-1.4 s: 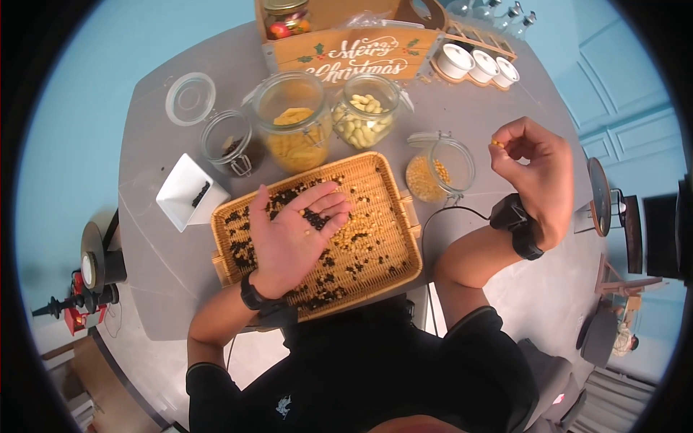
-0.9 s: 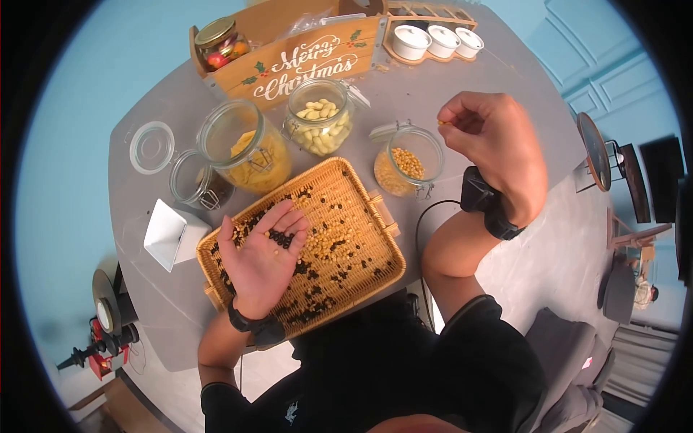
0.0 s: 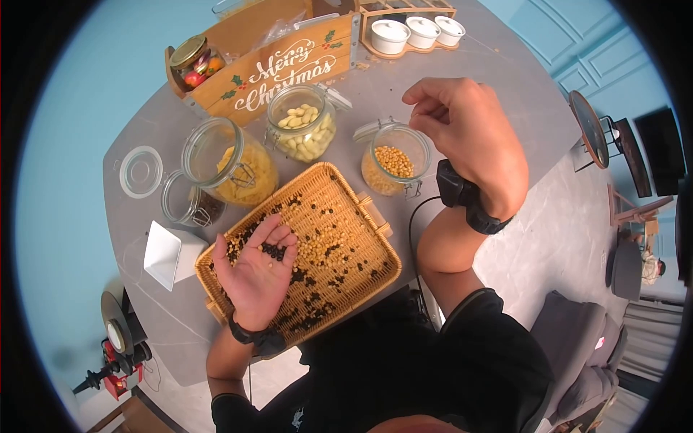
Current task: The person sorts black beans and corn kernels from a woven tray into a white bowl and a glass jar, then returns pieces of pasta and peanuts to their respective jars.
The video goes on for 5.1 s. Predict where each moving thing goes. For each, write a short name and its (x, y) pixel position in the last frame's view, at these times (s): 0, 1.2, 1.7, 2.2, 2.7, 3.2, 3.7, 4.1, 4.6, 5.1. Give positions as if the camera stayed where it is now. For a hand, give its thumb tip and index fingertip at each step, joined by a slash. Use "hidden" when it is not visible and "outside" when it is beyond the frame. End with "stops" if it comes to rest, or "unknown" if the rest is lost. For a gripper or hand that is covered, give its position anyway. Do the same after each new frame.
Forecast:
handful of black beans and corn kernels: (274, 251) (273, 251) (272, 251) (267, 257) (265, 255) (263, 256) (261, 257) (258, 262) (270, 262) (270, 268)
yellow corn kernel: (271, 264) (269, 266) (267, 266) (265, 273) (269, 273) (264, 273) (258, 272) (257, 273) (265, 273) (265, 275)
left hand: (217, 233)/(277, 215) (215, 235)/(276, 218) (212, 232)/(282, 209) (208, 241)/(275, 215) (207, 241)/(276, 207) (209, 239)/(268, 212) (204, 242)/(261, 208) (196, 249)/(259, 204) (200, 248)/(273, 207) (204, 246)/(276, 210)
right hand: (426, 115)/(413, 99) (422, 110)/(403, 83) (378, 150)/(346, 116) (279, 259)/(266, 253) (271, 257)/(257, 247) (267, 255)/(254, 251) (267, 249)/(256, 243) (280, 251)/(262, 248) (279, 259)/(269, 250) (280, 263)/(274, 253)

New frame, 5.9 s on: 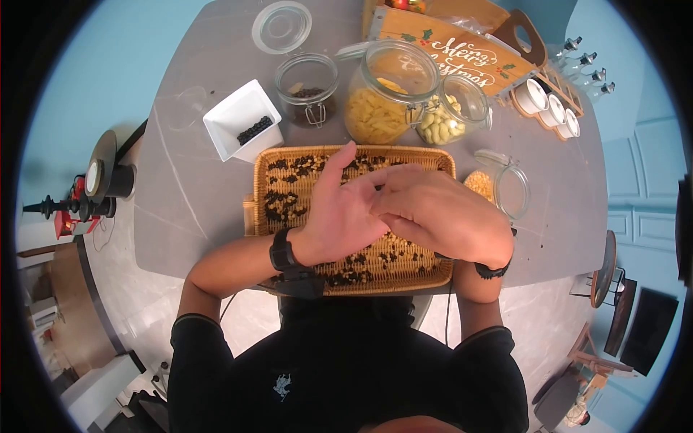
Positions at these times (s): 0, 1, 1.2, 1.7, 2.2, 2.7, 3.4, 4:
left hand: (349, 141)/(424, 169) (347, 139)/(420, 169) (348, 142)/(418, 172) (349, 141)/(420, 173) (350, 139)/(421, 172) (348, 146)/(426, 179) (327, 130)/(421, 157) (334, 133)/(419, 158)
right hand: (394, 223)/(389, 208) (387, 218)/(368, 197) (447, 193)/(440, 178) (555, 198)/(560, 185) (474, 226)/(471, 182) (403, 208)/(397, 169) (393, 213)/(387, 186) (417, 208)/(413, 165)

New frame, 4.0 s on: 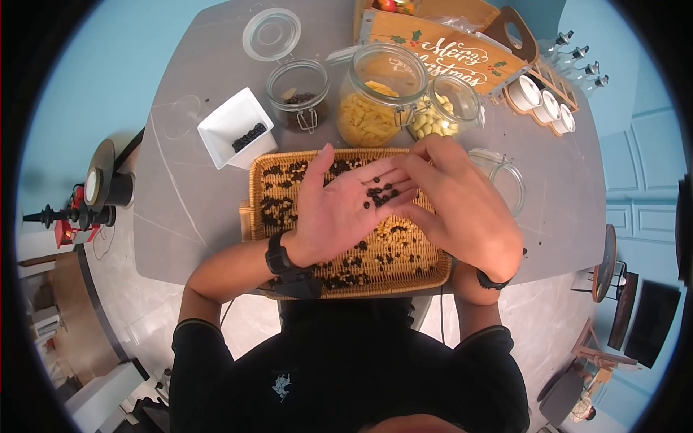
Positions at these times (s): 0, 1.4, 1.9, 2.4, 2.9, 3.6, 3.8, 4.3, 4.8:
handful of black beans and corn kernels: (379, 195) (362, 194) (362, 194) (364, 195) (363, 196) (363, 196) (363, 197) (363, 202) (370, 203)
left hand: (325, 138)/(410, 159) (338, 151)/(397, 151) (341, 151)/(397, 151) (341, 154)/(398, 153) (340, 152)/(399, 154) (336, 154)/(399, 155) (338, 153)/(399, 157) (342, 158)/(402, 163) (352, 158)/(413, 169)
right hand: (409, 209)/(403, 167) (403, 218)/(397, 188) (405, 218)/(401, 188) (409, 212)/(395, 176) (398, 225)/(388, 203) (397, 215)/(390, 204) (399, 214)/(392, 203) (393, 213)/(390, 199) (421, 191)/(410, 168)

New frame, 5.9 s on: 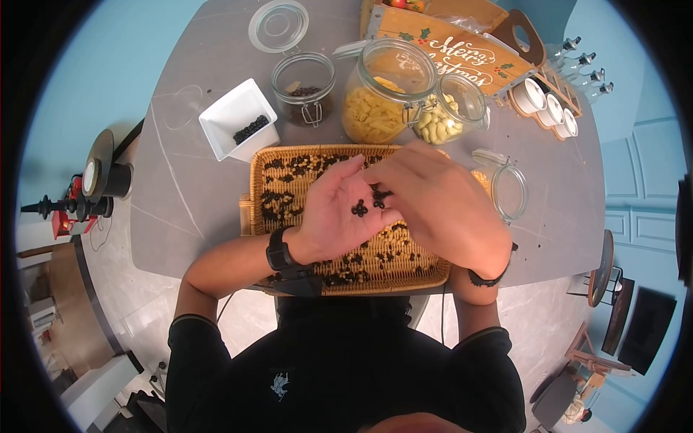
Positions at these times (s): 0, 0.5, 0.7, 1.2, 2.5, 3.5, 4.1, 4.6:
left hand: (351, 157)/(404, 169) (372, 166)/(415, 163) (385, 176)/(407, 155) (369, 172)/(411, 160) (187, 41)/(194, 81) (186, 44)/(216, 66) (303, 85)/(329, 125) (341, 110)/(354, 141)
right hand: (403, 206)/(382, 175) (426, 190)/(423, 166) (428, 197)/(428, 172) (433, 207)/(436, 175) (422, 244)/(429, 208) (391, 237)/(371, 198) (338, 229)/(314, 188) (332, 216)/(326, 211)

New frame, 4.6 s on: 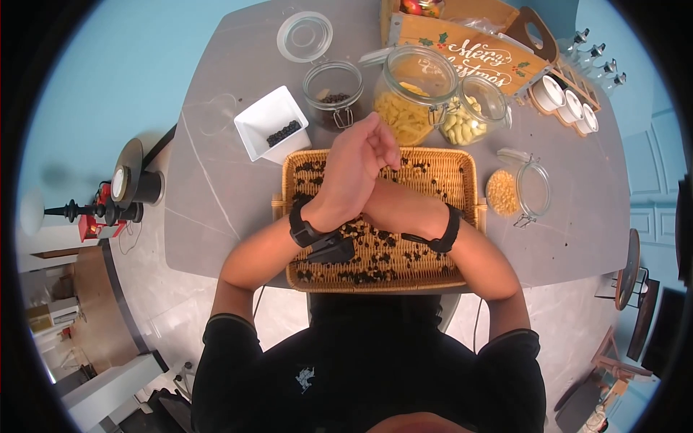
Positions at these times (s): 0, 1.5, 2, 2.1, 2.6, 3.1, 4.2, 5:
handful of black beans and corn kernels: hidden (402, 186) (403, 185) (403, 185) (400, 192) (401, 195) (385, 193) (379, 197)
left hand: (369, 115)/(383, 143) (393, 135)/(438, 158) (387, 136)/(435, 156) (389, 136)/(435, 157) (389, 144)/(431, 163) (397, 149)/(433, 160) (387, 139)/(437, 155) (384, 133)/(443, 154)
right hand: (364, 217)/(358, 212) (425, 195)/(419, 179) (412, 198)/(413, 177) (416, 196)/(415, 178) (412, 199)/(409, 176) (414, 201)/(422, 185) (416, 201)/(404, 185) (397, 209)/(386, 191)

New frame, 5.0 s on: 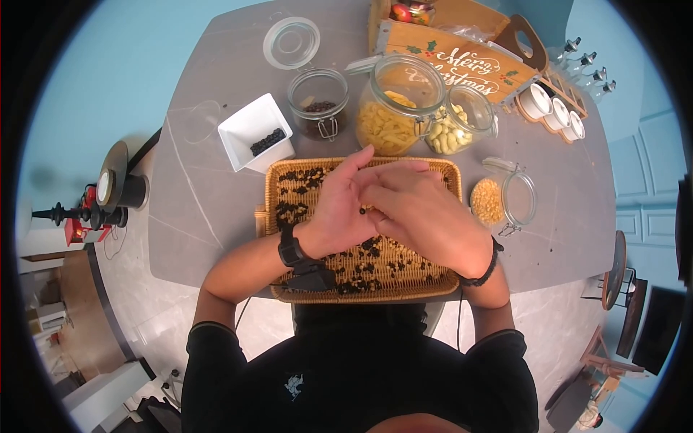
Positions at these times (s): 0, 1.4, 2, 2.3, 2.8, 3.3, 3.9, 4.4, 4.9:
handful of black beans and corn kernels: (364, 209) (362, 210) (363, 211) (363, 212) (392, 201) (393, 198) (393, 198) (394, 204) (386, 202)
pinch of yellow corn kernels: hidden hidden hidden hidden (514, 175) (561, 185) hidden hidden hidden
left hand: (370, 145)/(428, 165) (345, 131)/(430, 170) (341, 130)/(422, 163) (343, 133)/(424, 167) (352, 132)/(432, 174) (349, 133)/(427, 173) (351, 132)/(426, 170) (352, 135)/(429, 171) (352, 138)/(426, 168)
right hand: (382, 221)/(371, 204) (374, 216)/(373, 204) (374, 217)/(365, 208) (377, 209)/(367, 199) (523, 185)/(520, 171) (565, 194)/(564, 183) (567, 199)/(576, 163) (449, 218)/(434, 196) (416, 203)/(405, 190)

